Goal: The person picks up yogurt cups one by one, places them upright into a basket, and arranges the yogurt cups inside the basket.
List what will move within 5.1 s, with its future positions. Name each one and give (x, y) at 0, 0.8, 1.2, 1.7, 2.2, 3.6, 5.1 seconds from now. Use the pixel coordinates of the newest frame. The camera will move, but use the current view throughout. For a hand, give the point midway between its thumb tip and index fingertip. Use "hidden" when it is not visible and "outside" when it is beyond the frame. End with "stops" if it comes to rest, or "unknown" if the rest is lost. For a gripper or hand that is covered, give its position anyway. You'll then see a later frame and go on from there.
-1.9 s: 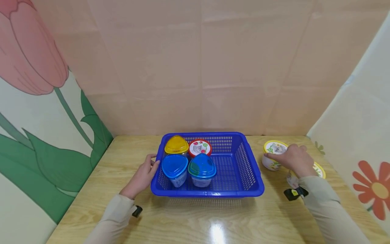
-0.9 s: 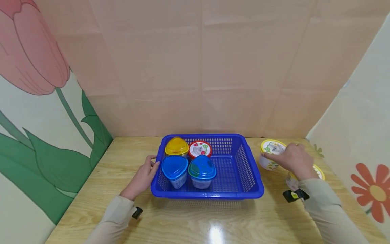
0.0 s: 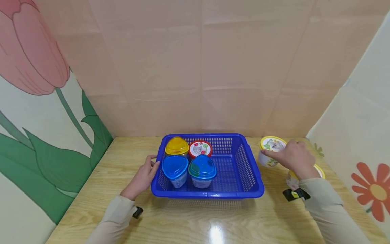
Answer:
white yogurt cup with yellow-rimmed lid: (271, 151) (270, 146) (270, 144) (269, 142) (267, 140) (253, 136) (237, 141)
right hand: (284, 153) (283, 150) (283, 148) (281, 147) (279, 146) (265, 141) (249, 142)

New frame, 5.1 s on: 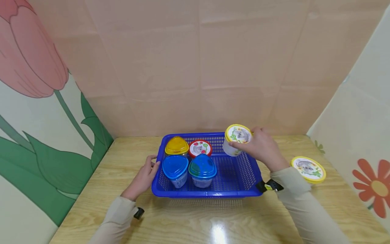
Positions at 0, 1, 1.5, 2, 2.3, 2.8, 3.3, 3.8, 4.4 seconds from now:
white yogurt cup with yellow-rimmed lid: (236, 140) (230, 143) (228, 146) (226, 149) (225, 150) (225, 153) stops
right hand: (248, 141) (241, 143) (240, 145) (237, 148) (236, 149) (236, 150) (234, 153) stops

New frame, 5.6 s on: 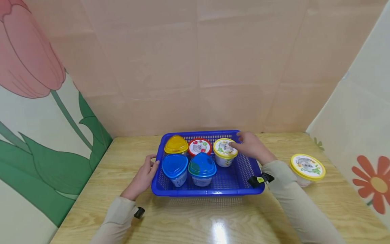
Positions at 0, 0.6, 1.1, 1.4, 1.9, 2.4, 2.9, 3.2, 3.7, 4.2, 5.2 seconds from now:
right hand: (241, 140) (246, 140) (257, 141) (266, 143) (283, 151) (302, 162) (308, 167) (309, 169) (311, 169) (313, 170) (315, 170)

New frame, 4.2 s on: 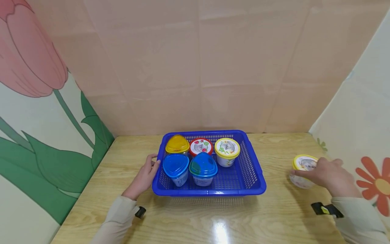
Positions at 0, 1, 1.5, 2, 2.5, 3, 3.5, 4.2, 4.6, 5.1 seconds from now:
white yogurt cup with yellow-rimmed lid: (308, 171) (308, 172) (306, 171) (302, 168) (298, 162) (293, 159) (289, 156) (282, 150) (278, 147) (267, 147)
right hand: (316, 170) (318, 171) (317, 171) (315, 168) (311, 165) (307, 160) (301, 158) (294, 150) (290, 148) (279, 149)

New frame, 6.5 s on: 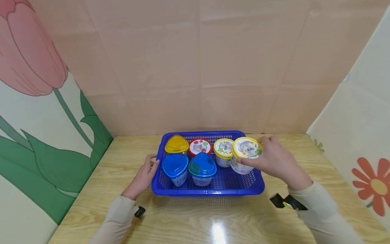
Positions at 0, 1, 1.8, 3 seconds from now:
white yogurt cup with yellow-rimmed lid: (246, 155) (237, 167) (235, 170) (232, 172)
right hand: (255, 151) (245, 164) (244, 169) (241, 172)

